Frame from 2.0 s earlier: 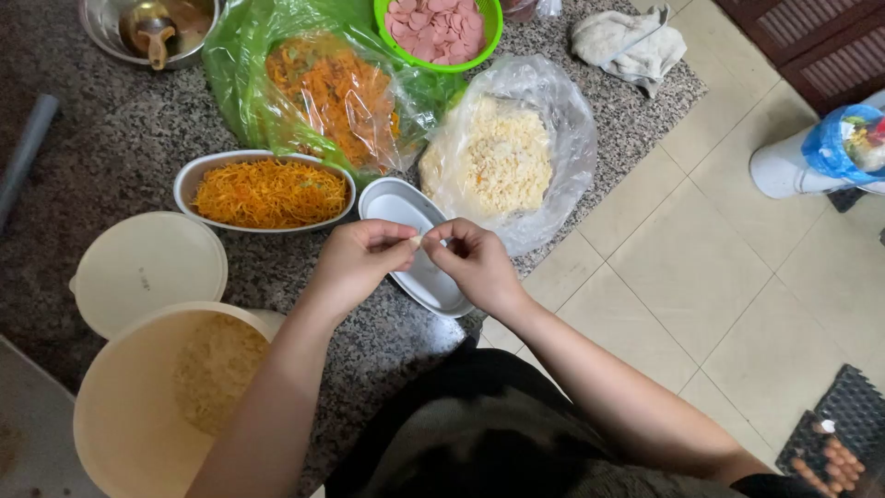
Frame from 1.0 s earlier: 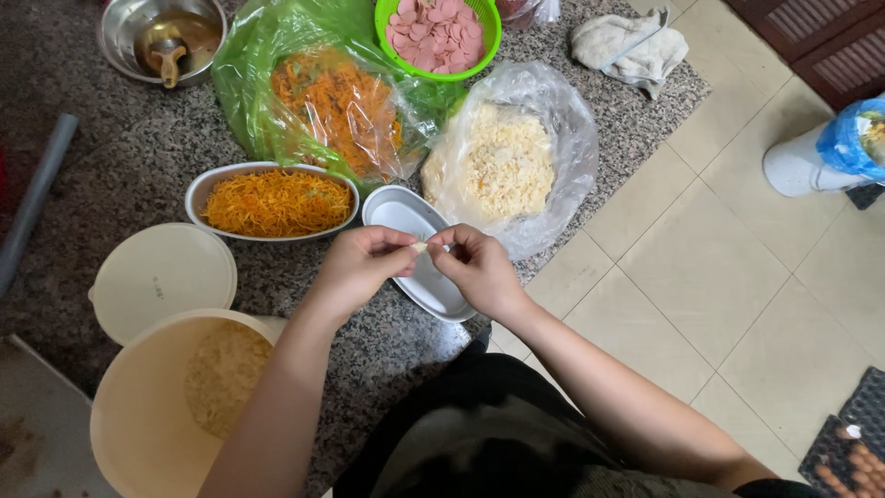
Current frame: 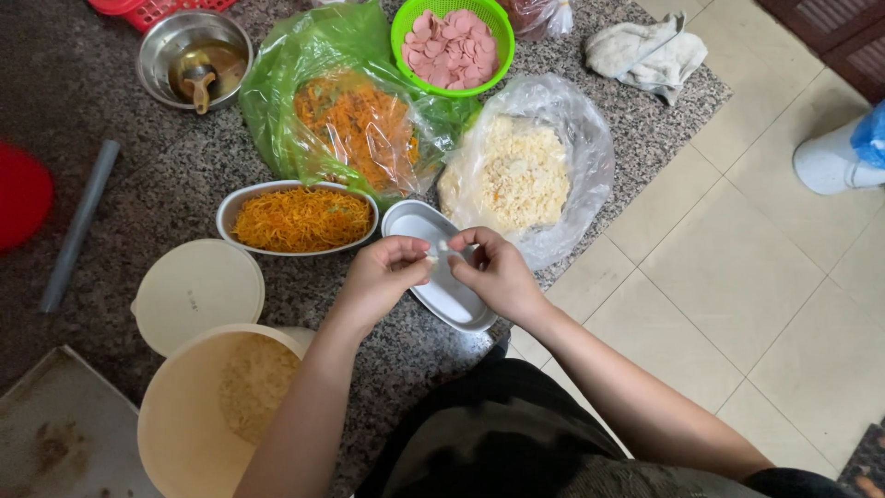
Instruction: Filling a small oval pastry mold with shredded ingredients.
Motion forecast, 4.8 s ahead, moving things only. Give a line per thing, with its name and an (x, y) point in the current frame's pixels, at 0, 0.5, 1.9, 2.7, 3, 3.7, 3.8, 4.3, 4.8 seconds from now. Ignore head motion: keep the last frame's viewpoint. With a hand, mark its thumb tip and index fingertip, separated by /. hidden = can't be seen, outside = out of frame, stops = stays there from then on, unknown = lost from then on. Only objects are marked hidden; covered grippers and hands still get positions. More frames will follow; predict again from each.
left hand: (433, 265)/(432, 247) (435, 272)/(432, 250) (438, 264)/(436, 256) (442, 258)/(438, 260) (434, 258)/(435, 255) (448, 265)/(444, 261) stops
right hand: (445, 262)/(450, 250) (436, 269)/(438, 258) (448, 262)/(449, 260) (442, 263)/(444, 258) (457, 254)/(454, 254) (450, 260)/(450, 256) (450, 261)/(449, 257) (451, 269)/(453, 267) (458, 257)/(454, 257)

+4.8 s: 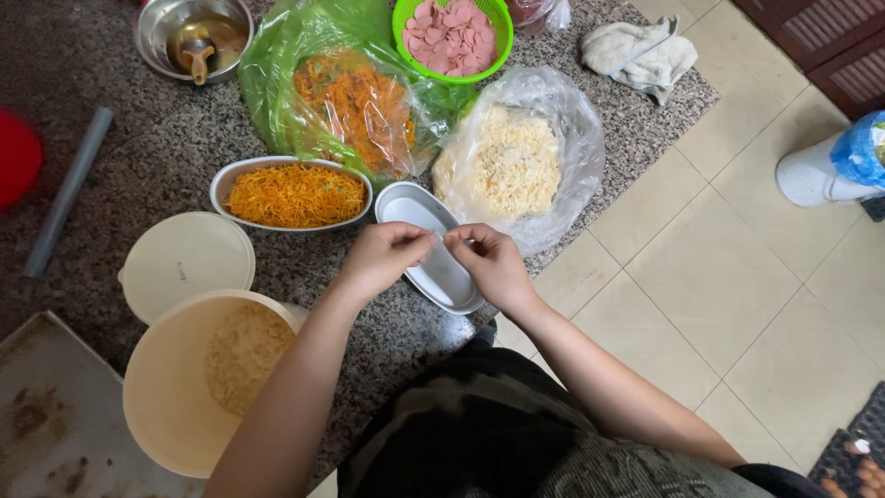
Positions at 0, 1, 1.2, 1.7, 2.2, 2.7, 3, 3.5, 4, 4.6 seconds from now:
left hand: (436, 241)/(431, 239) (439, 246)/(433, 241) (436, 250)/(434, 245) (411, 251)/(420, 194) (392, 240)/(381, 206) (380, 263)/(361, 257) (379, 263)/(368, 264) (413, 233)/(415, 237) (436, 232)/(438, 240) (436, 241)/(433, 235)
right hand: (449, 238)/(445, 237) (444, 244)/(445, 244) (448, 244)/(448, 243) (461, 237)/(455, 248) (459, 253)/(453, 241) (470, 251)/(465, 242) (484, 251)/(478, 244) (463, 251)/(454, 240) (442, 243)/(443, 235) (437, 245)/(439, 243)

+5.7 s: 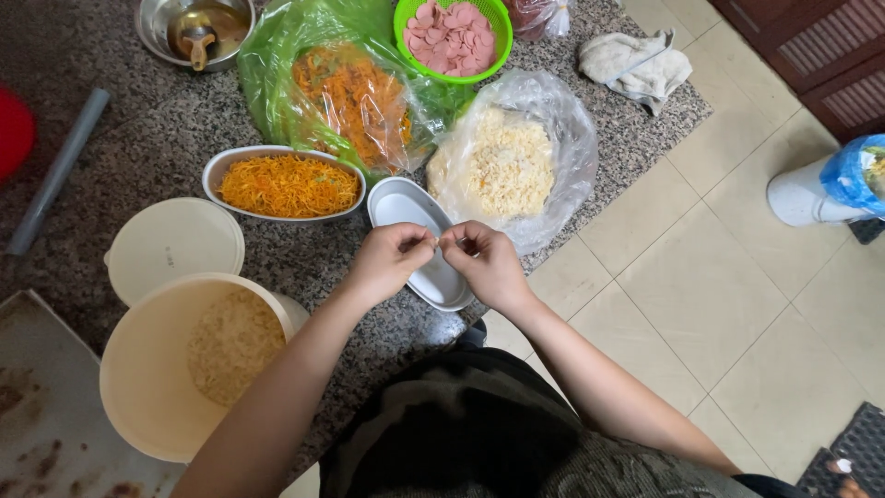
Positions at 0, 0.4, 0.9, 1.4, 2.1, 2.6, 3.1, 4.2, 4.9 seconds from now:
right hand: (442, 245)/(442, 246) (441, 244)/(443, 244) (442, 242)/(442, 238) (441, 242)/(443, 242) (450, 245)/(450, 241) (440, 246)/(442, 243) (439, 245)/(441, 245) (443, 240)/(442, 242) (458, 231)/(455, 230)

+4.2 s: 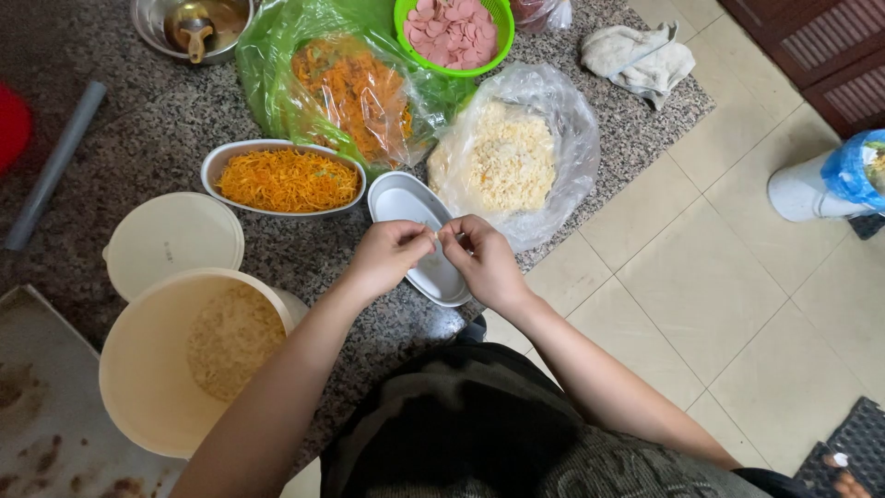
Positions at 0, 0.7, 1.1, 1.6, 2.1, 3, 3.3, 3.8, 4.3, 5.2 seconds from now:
left hand: (436, 238)/(436, 241) (433, 237)/(437, 247) (434, 234)/(435, 235) (436, 238)/(434, 239) (433, 237)/(433, 240) (430, 238)/(430, 238) (430, 237)/(429, 238) (425, 236)/(422, 229) (425, 225)/(423, 227) (385, 232)/(391, 229)
right hand: (443, 236)/(441, 238) (457, 227)/(454, 226) (444, 236)/(439, 235) (437, 242)/(438, 239) (438, 236)/(438, 241) (439, 242)/(437, 247) (436, 246)/(435, 249) (441, 246)/(441, 231) (452, 245)/(444, 244) (439, 270)/(443, 265)

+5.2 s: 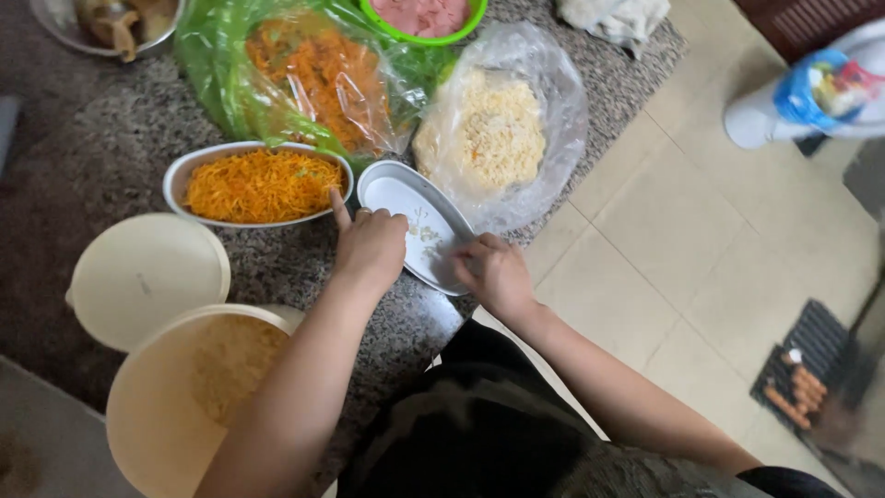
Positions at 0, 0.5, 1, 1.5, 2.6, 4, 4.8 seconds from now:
small oval metal mold, nearly empty: (419, 228) (419, 228) (426, 240) (439, 274) (448, 272) (481, 272) (481, 272)
small pale cheese clump: hidden hidden hidden hidden (536, 181) (525, 228) (522, 224)
left hand: (397, 238)/(400, 231) (406, 238)/(411, 231) (438, 208)/(437, 199) (471, 255)/(471, 243) (469, 236)/(458, 245) (525, 226)/(518, 226) (522, 230)/(517, 220)
right hand: (455, 265)/(456, 259) (480, 280)/(494, 271) (499, 295)/(500, 298) (516, 269)/(515, 272) (533, 181)/(532, 181) (538, 236)/(528, 231) (523, 232)/(522, 228)

